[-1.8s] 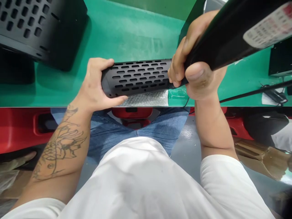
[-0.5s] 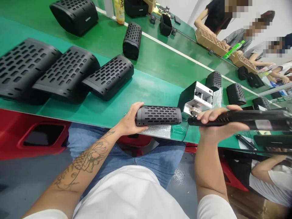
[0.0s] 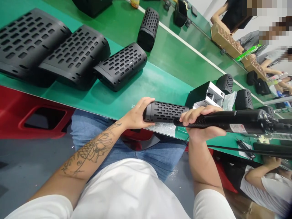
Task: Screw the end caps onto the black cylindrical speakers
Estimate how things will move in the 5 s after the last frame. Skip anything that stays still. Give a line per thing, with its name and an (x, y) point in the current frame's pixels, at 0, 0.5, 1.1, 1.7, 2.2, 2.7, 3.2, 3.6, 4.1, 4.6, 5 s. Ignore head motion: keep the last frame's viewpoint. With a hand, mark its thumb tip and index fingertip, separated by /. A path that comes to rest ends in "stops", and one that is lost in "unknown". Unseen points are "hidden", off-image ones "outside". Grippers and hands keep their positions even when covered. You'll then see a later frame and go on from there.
black electric screwdriver: (224, 121) (219, 121) (214, 119) (230, 114) (240, 119) (248, 122) (205, 125) (193, 121) (191, 126) outside (257, 119)
black perforated cylindrical speaker: (166, 113) (165, 112) (164, 115) (171, 117) (170, 116) (171, 116) (163, 117) (160, 117) (160, 118) (174, 81) (201, 54)
left hand: (154, 124)/(155, 99) (154, 125)/(156, 99) (156, 128)/(155, 99) (156, 127)/(155, 99) (153, 126)/(157, 105) (154, 126)/(157, 103) (155, 127)/(158, 104) (156, 127)/(159, 105) (157, 128)/(160, 106) (157, 101)/(150, 76) (190, 73)/(181, 58)
right hand: (225, 133)/(202, 115) (204, 128)/(194, 117) (193, 125)/(191, 116) (223, 118)/(208, 107) unknown

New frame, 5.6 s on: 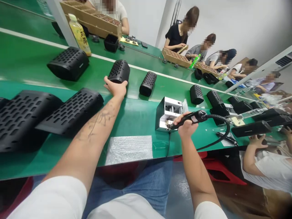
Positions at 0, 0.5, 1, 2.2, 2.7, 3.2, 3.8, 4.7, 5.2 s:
black electric screwdriver: (189, 120) (215, 162) (171, 149) outside outside (169, 206) (177, 156) (174, 148) (191, 120)
black perforated cylindrical speaker: (119, 74) (128, 144) (129, 146) (124, 152) (124, 152) (124, 152) (128, 145) (129, 146) (129, 144)
left hand: (126, 82)/(108, 77) (114, 158)/(112, 133) (114, 158)/(113, 138) (123, 181)/(130, 178) (122, 185)/(129, 181) (128, 187)/(135, 177) (118, 160)/(111, 136) (117, 158)/(112, 138) (118, 157)/(112, 136)
right hand: (189, 120)/(184, 116) (229, 180)/(198, 145) (171, 162)/(164, 139) outside outside unknown

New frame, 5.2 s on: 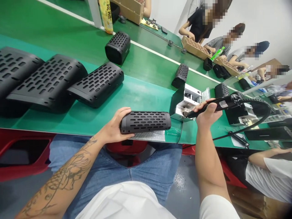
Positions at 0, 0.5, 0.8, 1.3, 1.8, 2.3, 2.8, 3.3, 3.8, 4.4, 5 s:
black electric screwdriver: (214, 106) (197, 127) (178, 120) (171, 122) (217, 108) (215, 108) (170, 128) (149, 123) (145, 128) (204, 122) (214, 105)
left hand: (133, 133)/(131, 111) (134, 134)/(132, 111) (134, 135)/(133, 112) (134, 136)/(133, 113) (136, 135)/(134, 113) (138, 134)/(136, 112) (139, 136)/(137, 114) (141, 136)/(138, 114) (141, 137)/(139, 115) (145, 145)/(130, 127) (149, 135)/(156, 115)
right hand: (216, 102)/(206, 102) (205, 143)/(181, 121) (169, 130)/(165, 118) (154, 134)/(157, 126) (210, 104)/(197, 102) (215, 102)/(208, 104) (163, 144)/(155, 120) (121, 141)/(133, 126) (119, 143)/(133, 132) (219, 123)/(193, 106) (210, 99)/(206, 102)

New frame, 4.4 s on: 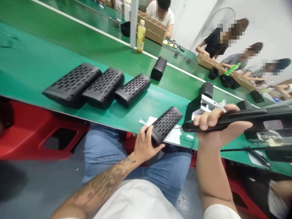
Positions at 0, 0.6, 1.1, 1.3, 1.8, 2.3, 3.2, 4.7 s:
black electric screwdriver: (228, 120) (232, 114) (233, 125) (224, 122) (219, 122) (237, 121) (224, 122) (200, 115)
left hand: (163, 144)/(154, 125) (167, 136)/(174, 119) (167, 132)/(174, 115) (167, 132)/(174, 115) (165, 131)/(173, 115) (166, 132)/(173, 114) (163, 131)/(170, 113) (162, 132)/(170, 114)
right hand: (242, 120)/(217, 110) (229, 108)/(225, 111) (230, 128)/(217, 120) (217, 123)/(210, 120) (206, 125)/(204, 123) (229, 120)/(219, 117) (232, 130)/(208, 116) (182, 122)/(182, 117)

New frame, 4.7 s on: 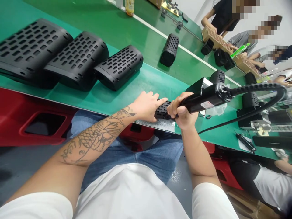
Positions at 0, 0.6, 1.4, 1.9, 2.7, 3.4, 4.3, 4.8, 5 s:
black electric screwdriver: (201, 100) (240, 101) (238, 113) (181, 99) (177, 105) (240, 99) (266, 119) (271, 143) (248, 137)
black perforated cylindrical speaker: (158, 109) (163, 109) (163, 110) (156, 109) (156, 110) (171, 51) (169, 49) stops
black perforated cylindrical speaker: (169, 50) (169, 50) (169, 50) (169, 50) (169, 50) (169, 50) (197, 46) (168, 116) (166, 118)
left hand: (154, 120)/(165, 100) (156, 119)/(165, 100) (150, 121)/(151, 96) (151, 122)/(152, 100) (152, 122)/(153, 100) (164, 72)/(150, 55) (177, 66)/(166, 54) (139, 123)/(146, 102) (140, 124)/(146, 102)
right hand: (178, 109)/(178, 102) (224, 102)/(211, 92) (259, 123)/(218, 102) (173, 109)/(166, 100) (147, 118)/(154, 108) (236, 90)/(229, 96) (272, 120)/(253, 109) outside/(253, 127) (259, 150)/(227, 122)

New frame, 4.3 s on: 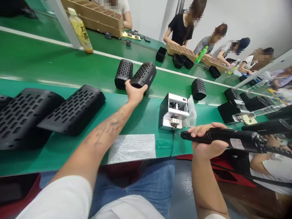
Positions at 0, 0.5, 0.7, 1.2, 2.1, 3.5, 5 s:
black electric screwdriver: (224, 139) (224, 187) (199, 184) (180, 165) (172, 171) (160, 179) (195, 119)
black perforated cylindrical speaker: (143, 75) (123, 158) (123, 159) (121, 158) (121, 158) (124, 155) (128, 153)
left hand: (144, 87)/(130, 80) (111, 164)/(114, 137) (113, 164)/(115, 137) (114, 165)/(115, 138) (115, 165)/(115, 138) (121, 162)/(120, 133) (122, 160)/(119, 134)
right hand: (226, 143)/(212, 125) outside/(206, 161) (208, 210)/(181, 160) (177, 187)/(168, 156) (162, 184)/(160, 167) (159, 196)/(149, 163) (190, 109)/(190, 113)

